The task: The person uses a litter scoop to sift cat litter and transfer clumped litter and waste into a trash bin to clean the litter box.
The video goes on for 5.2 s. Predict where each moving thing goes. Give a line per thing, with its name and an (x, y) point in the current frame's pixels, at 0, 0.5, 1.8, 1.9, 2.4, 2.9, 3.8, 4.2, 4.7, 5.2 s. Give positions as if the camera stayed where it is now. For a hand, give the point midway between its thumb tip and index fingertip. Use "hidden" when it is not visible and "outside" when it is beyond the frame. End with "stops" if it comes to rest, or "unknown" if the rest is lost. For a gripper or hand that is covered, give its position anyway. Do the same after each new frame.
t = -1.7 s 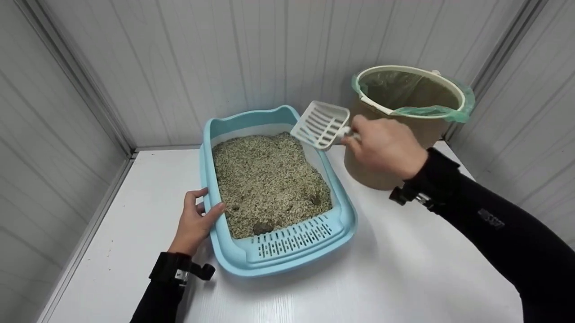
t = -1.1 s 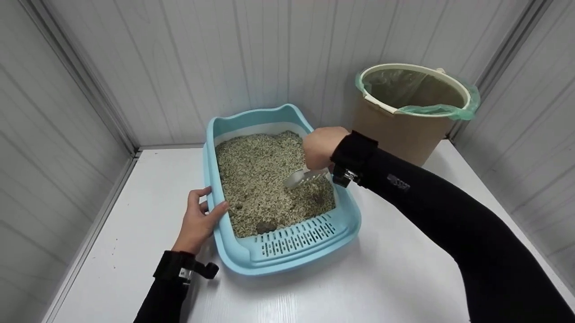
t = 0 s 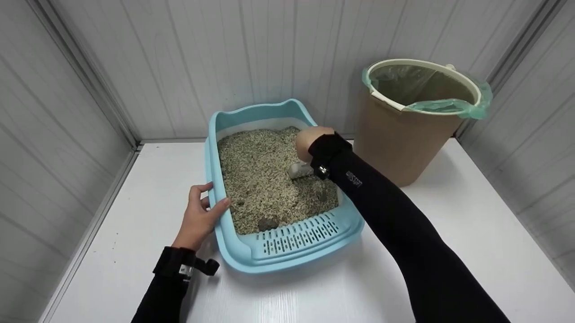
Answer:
white slotted litter scoop: (302, 170) (295, 164) (286, 154) (287, 153) (286, 147) (285, 138) (279, 134) (281, 133) (285, 134) (288, 132)
right hand: (306, 153) (299, 156) (296, 165) (296, 165) (292, 159) (290, 155) (287, 151) (289, 151) (293, 151) (294, 153)

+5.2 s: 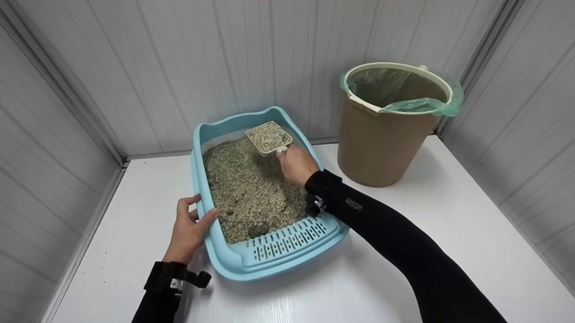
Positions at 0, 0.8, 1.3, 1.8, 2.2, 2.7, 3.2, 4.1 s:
right hand: (279, 160) (280, 161) (280, 158) (280, 159) (280, 157) (280, 155) (281, 148) unknown

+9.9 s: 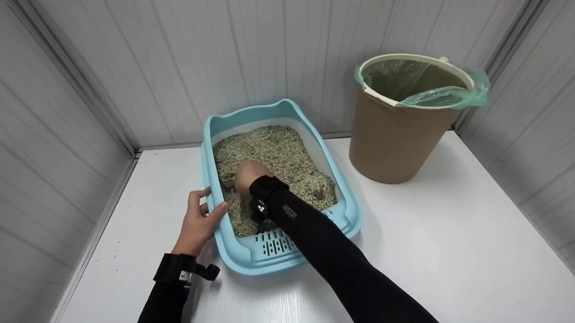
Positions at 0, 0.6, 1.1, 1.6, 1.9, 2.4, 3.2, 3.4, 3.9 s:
white slotted litter scoop: (228, 183) (228, 173) (227, 167) (229, 164) (230, 162) (231, 158) (243, 152) (243, 151) hidden
right hand: (239, 186) (237, 179) (233, 176) (237, 175) (242, 177) (240, 173) (252, 166) (254, 165) unknown

